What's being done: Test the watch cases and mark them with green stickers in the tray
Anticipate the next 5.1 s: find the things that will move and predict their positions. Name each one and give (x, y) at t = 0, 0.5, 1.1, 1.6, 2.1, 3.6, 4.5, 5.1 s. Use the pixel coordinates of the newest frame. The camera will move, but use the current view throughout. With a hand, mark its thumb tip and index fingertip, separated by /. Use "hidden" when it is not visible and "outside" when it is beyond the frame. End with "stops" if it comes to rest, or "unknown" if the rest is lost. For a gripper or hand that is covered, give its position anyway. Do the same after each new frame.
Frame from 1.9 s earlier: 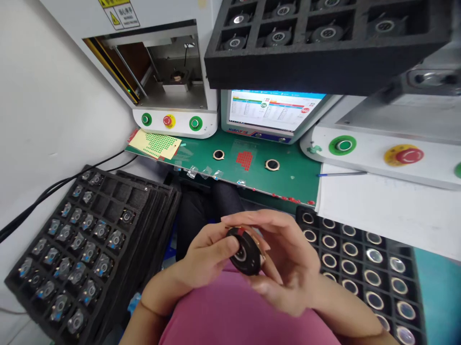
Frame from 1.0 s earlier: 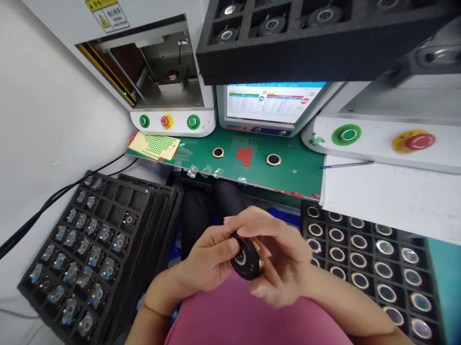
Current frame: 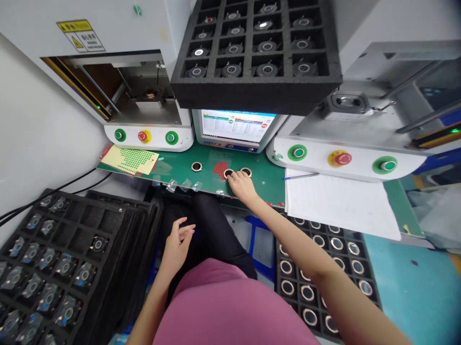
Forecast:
rose-gold round watch case: (99, 243) (99, 243) (99, 243) (99, 243) (99, 243) hidden (159, 245) (205, 282)
left hand: (191, 229)/(188, 220) (201, 230)/(204, 226) (203, 228)/(210, 228) (221, 246)/(224, 242) (217, 236)/(220, 248) (118, 239)/(117, 245) (167, 247)/(143, 235) (202, 337)/(206, 269)
right hand: (228, 180)/(227, 181) (231, 200)/(231, 200) (230, 207)/(227, 213) (221, 239)/(231, 261) (230, 241)/(224, 265) (221, 242)/(226, 245) (195, 255)/(195, 233) (216, 271)/(200, 238)

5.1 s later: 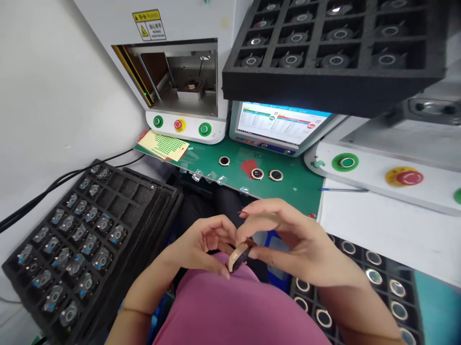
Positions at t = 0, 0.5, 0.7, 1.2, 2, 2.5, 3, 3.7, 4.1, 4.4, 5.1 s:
rose-gold round watch case: (240, 255) (239, 233) (242, 237) (245, 237) (241, 235) (239, 223) (237, 230) (251, 236) (254, 239) (252, 248) (257, 261)
left hand: (232, 300)/(238, 247) (247, 257)/(244, 212) (247, 257)/(247, 216) (248, 254)/(253, 218) (247, 259)/(246, 214) (231, 206)/(246, 218) (244, 224)/(252, 229) (255, 239)/(267, 229) (254, 226)/(263, 237) (247, 220)/(262, 253) (254, 227)/(269, 264)
right hand: (250, 249)/(242, 215) (253, 247)/(257, 251) (254, 246)/(256, 251) (250, 240)/(256, 247) (247, 232)/(248, 216) (257, 217)/(246, 207) (247, 221)/(238, 212) (255, 225)/(245, 224) (266, 225)/(251, 213) (248, 272)/(287, 224) (260, 281)/(298, 225)

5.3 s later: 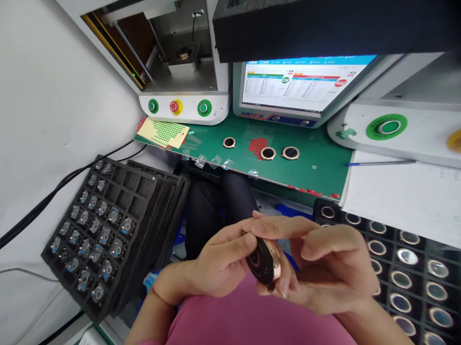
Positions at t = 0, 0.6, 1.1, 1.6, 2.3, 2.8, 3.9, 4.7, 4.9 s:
rose-gold round watch case: (264, 261) (256, 246) (252, 198) (256, 140) (262, 151) stops
rose-gold round watch case: (184, 54) (184, 54) (184, 54) (184, 54) (179, 68) (175, 78) (224, 137) (238, 136) (241, 141)
left hand: (255, 230)/(273, 266) (255, 219)/(271, 252) (240, 169)/(263, 190) (199, 101)/(198, 103) unknown
right hand: (272, 293)/(309, 260) (255, 270)/(302, 267) (252, 204)/(282, 201) (242, 149)/(239, 139) outside (439, 107)/(441, 109) (261, 150)/(262, 142) (260, 156)/(256, 145) (257, 154)/(260, 144)

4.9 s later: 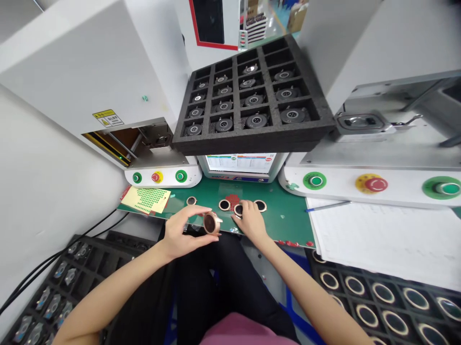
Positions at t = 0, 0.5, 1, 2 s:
rose-gold round watch case: (211, 223) (214, 240) (216, 253) (211, 206)
left hand: (219, 237)/(210, 211) (223, 258)/(212, 220) (227, 295)/(221, 226) (217, 223)/(209, 195)
right hand: (237, 214)/(236, 205) (237, 215)/(235, 207) (241, 242)/(250, 231) (241, 210)/(241, 200)

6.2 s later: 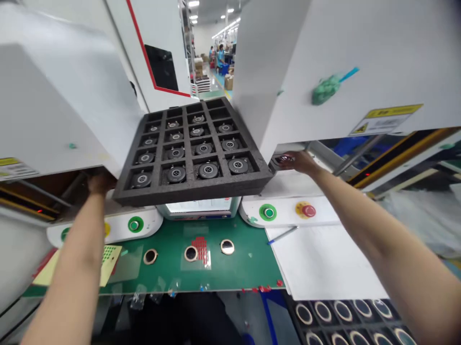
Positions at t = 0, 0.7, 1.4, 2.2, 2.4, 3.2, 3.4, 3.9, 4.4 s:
rose-gold round watch case: (286, 159) (295, 172) (295, 172) hidden hidden hidden hidden hidden hidden
rose-gold round watch case: (150, 257) (152, 263) (174, 342) outside outside outside outside outside (194, 315)
left hand: (125, 166)/(119, 163) (157, 267)/(154, 259) outside unknown
right hand: (293, 145)/(290, 148) (201, 230)/(205, 224) outside unknown

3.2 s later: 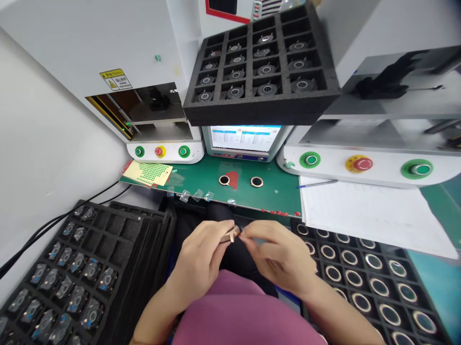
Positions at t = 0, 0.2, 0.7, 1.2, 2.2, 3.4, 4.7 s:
rose-gold round watch case: (230, 235) (197, 212) (203, 209) (222, 200) (270, 238) (394, 253) hidden
left hand: (226, 242)/(241, 226) (196, 219)/(203, 207) (203, 213)/(207, 205) (219, 205)/(221, 199) (281, 232)/(280, 228) (238, 220)/(230, 207) (236, 224)/(230, 208)
right hand: (250, 238)/(249, 259) (249, 238)/(260, 264) (248, 228)/(260, 231) (212, 247)/(217, 252) (285, 234)/(288, 227) (386, 240)/(393, 241) (238, 198)/(238, 200)

